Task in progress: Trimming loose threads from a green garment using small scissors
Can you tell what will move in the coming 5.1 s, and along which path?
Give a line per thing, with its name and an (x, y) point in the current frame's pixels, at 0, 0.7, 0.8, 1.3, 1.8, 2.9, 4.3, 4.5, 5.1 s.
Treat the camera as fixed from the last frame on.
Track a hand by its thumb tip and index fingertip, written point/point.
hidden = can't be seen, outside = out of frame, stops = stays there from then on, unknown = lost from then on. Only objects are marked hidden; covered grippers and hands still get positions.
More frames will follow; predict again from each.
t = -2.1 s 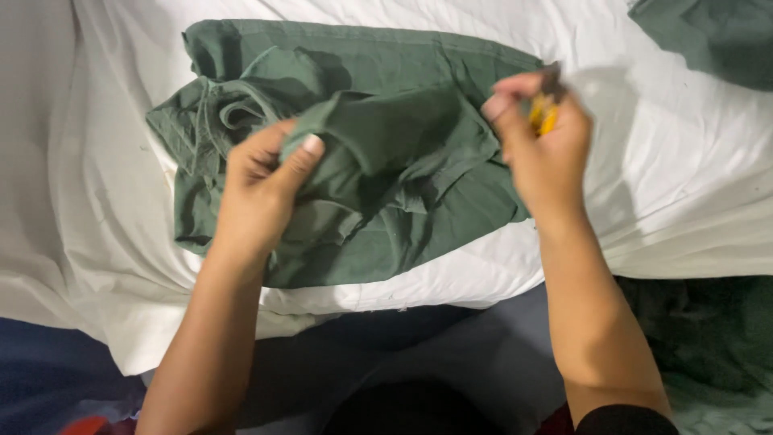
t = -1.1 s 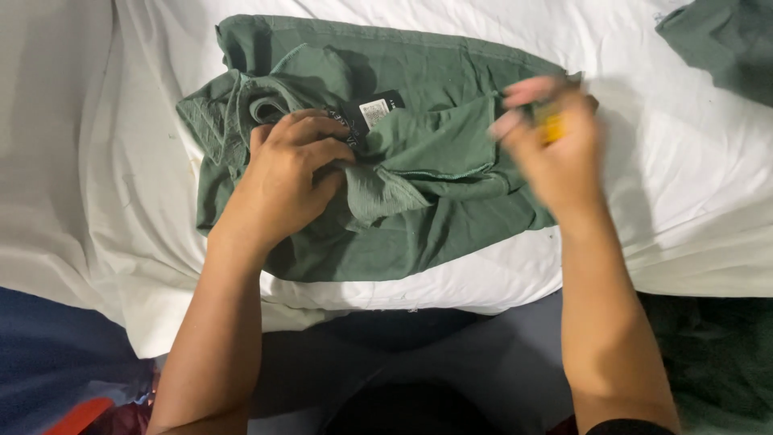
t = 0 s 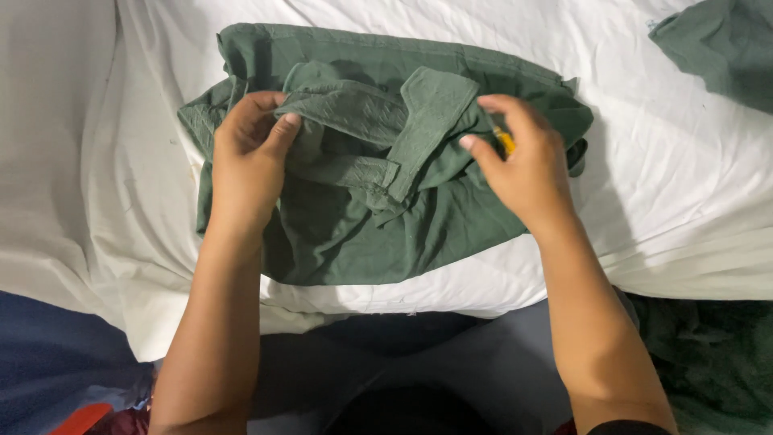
small yellow-handled thread scissors: (502, 138) (532, 119) (531, 121) (434, 162) (477, 168) (446, 178) (455, 249) (431, 239) (438, 166)
left hand: (296, 116)/(290, 97) (261, 99)/(223, 58) (280, 110)/(238, 67) (367, 181)/(369, 149) (366, 167)/(363, 139) (395, 182)/(398, 164) (371, 159)/(384, 125) (334, 140)/(349, 106) (366, 175)/(360, 148)
right hand: (467, 142)/(482, 104) (516, 128)/(503, 115) (512, 125)/(505, 114) (428, 155)/(423, 150) (446, 179)/(447, 180) (417, 166)/(420, 171) (421, 261)/(434, 276) (403, 257)/(403, 256) (423, 167)/(424, 159)

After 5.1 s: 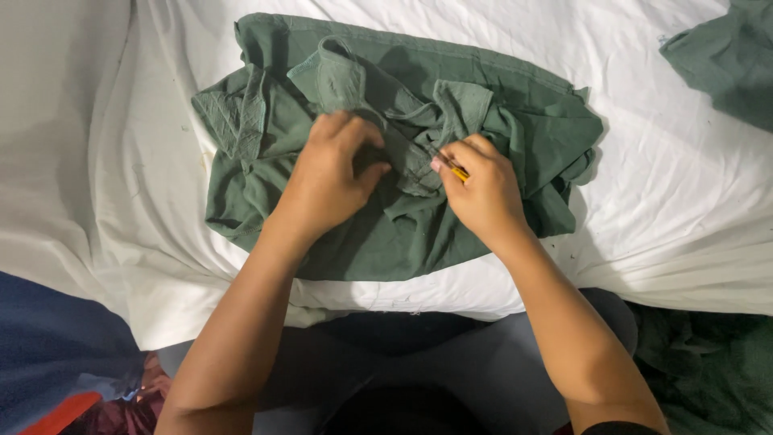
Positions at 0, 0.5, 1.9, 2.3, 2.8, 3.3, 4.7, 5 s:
small yellow-handled thread scissors: (452, 167) (458, 172) (450, 165) (462, 155) (442, 175) (464, 167) (456, 209) (445, 171)
left hand: (381, 172)/(378, 144) (368, 159)/(364, 142) (426, 186)/(417, 133) (418, 180)/(414, 143) (405, 151)/(407, 149) (409, 155)/(408, 158) (400, 152)/(391, 134) (401, 135)/(401, 133)
right hand: (436, 167)/(438, 159) (434, 170)/(445, 164) (415, 171)/(428, 161) (432, 160)/(435, 172) (417, 180)/(423, 179) (423, 160)/(431, 146) (417, 226)/(415, 218) (409, 169)/(420, 144)

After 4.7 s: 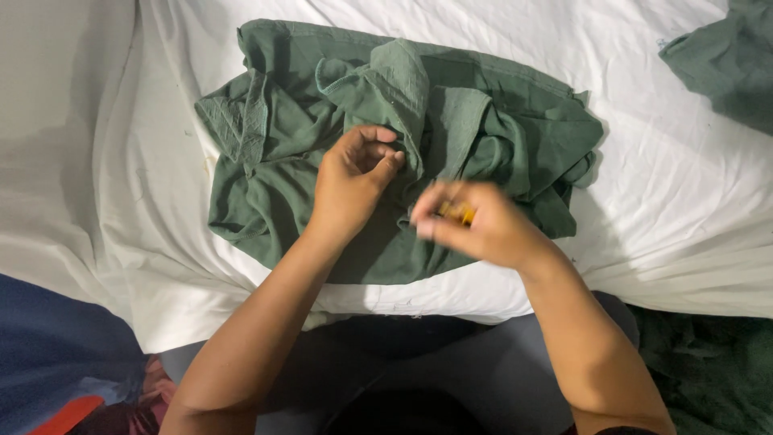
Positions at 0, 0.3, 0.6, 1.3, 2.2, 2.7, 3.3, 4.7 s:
small yellow-handled thread scissors: (457, 213) (446, 175) (449, 187) (496, 145) (455, 177) (459, 166) (482, 151) (496, 173)
left hand: (401, 156)/(392, 138) (402, 139)/(402, 138) (397, 150)/(391, 145) (383, 143)/(388, 138) (390, 144)/(387, 143) (360, 119)/(371, 118) (373, 126)/(375, 130) (407, 162)/(400, 165)
right hand: (418, 230)/(416, 222) (410, 173)/(421, 148) (409, 183)/(410, 177) (452, 145)/(450, 138) (400, 193)/(437, 163) (435, 174)/(436, 168) (454, 163)/(457, 155) (460, 150)/(459, 156)

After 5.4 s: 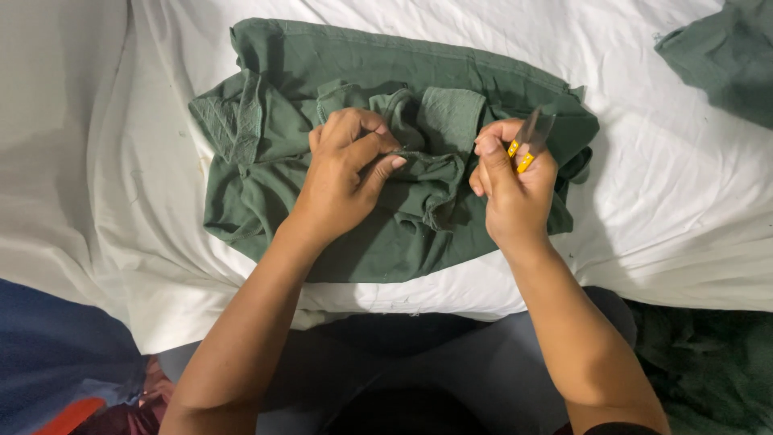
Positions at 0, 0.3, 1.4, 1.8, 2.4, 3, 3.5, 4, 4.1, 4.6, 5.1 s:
small yellow-handled thread scissors: (527, 145) (457, 175) (435, 197) (436, 193) (433, 194) (435, 197) (495, 146) (445, 182) (427, 201) (472, 156) (502, 146)
left hand: (403, 158)/(396, 157) (409, 164)/(407, 156) (383, 143)/(384, 144) (394, 151)/(394, 152) (392, 151)/(392, 150) (400, 158)/(398, 157) (430, 253)/(430, 256) (383, 161)/(381, 151) (373, 140)/(365, 132) (352, 160)/(364, 134) (377, 169)/(365, 137)
right hand: (486, 137)/(479, 142) (421, 168)/(432, 147) (436, 180)/(415, 191) (438, 171)/(419, 189) (435, 174)/(415, 192) (431, 175)/(414, 188) (498, 138)/(475, 137) (417, 181)/(422, 164) (405, 202)/(403, 189) (457, 151)/(443, 143) (464, 133)/(491, 129)

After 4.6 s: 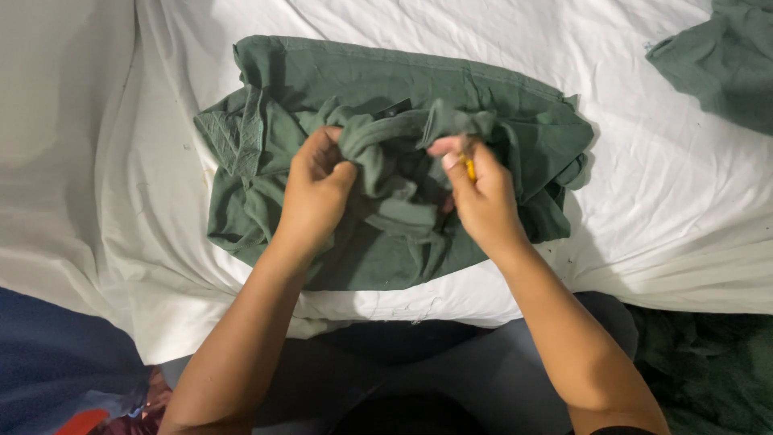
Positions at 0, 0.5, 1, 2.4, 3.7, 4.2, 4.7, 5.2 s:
small yellow-handled thread scissors: (469, 164) (496, 154) (545, 139) (518, 156) (456, 205) (531, 139) (470, 180) (491, 198)
left hand: (351, 170)/(362, 144) (376, 179)/(364, 147) (330, 151)/(331, 136) (354, 187)/(348, 161) (398, 185)/(390, 172) (401, 199)/(403, 187) (360, 172)/(385, 154) (407, 180)/(397, 175)
right hand: (454, 160)/(439, 152) (460, 142)/(486, 138) (516, 144)/(521, 142) (498, 144)/(507, 145) (441, 179)/(429, 178) (515, 140)/(524, 126) (453, 182)/(454, 161) (441, 181)/(460, 158)

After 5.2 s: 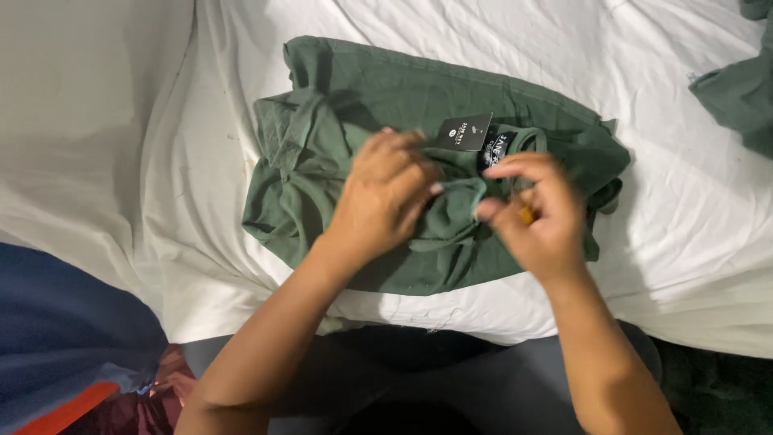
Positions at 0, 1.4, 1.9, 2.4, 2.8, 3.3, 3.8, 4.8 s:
small yellow-handled thread scissors: (525, 211) (636, 141) (628, 140) (521, 195) (538, 175) (474, 222) (508, 196) (491, 211)
left hand: (446, 186)/(436, 180) (315, 92)/(324, 117) (364, 143)/(345, 110) (381, 159)/(386, 148) (397, 183)/(402, 160) (424, 201)/(430, 160) (445, 239)/(458, 172) (455, 217)/(451, 166)
right hand: (476, 191)/(498, 169) (601, 137)/(602, 137) (602, 143)/(600, 135) (510, 178)/(499, 173) (475, 197)/(474, 193) (450, 210)/(459, 212) (475, 193)/(486, 186) (467, 193)/(472, 189)

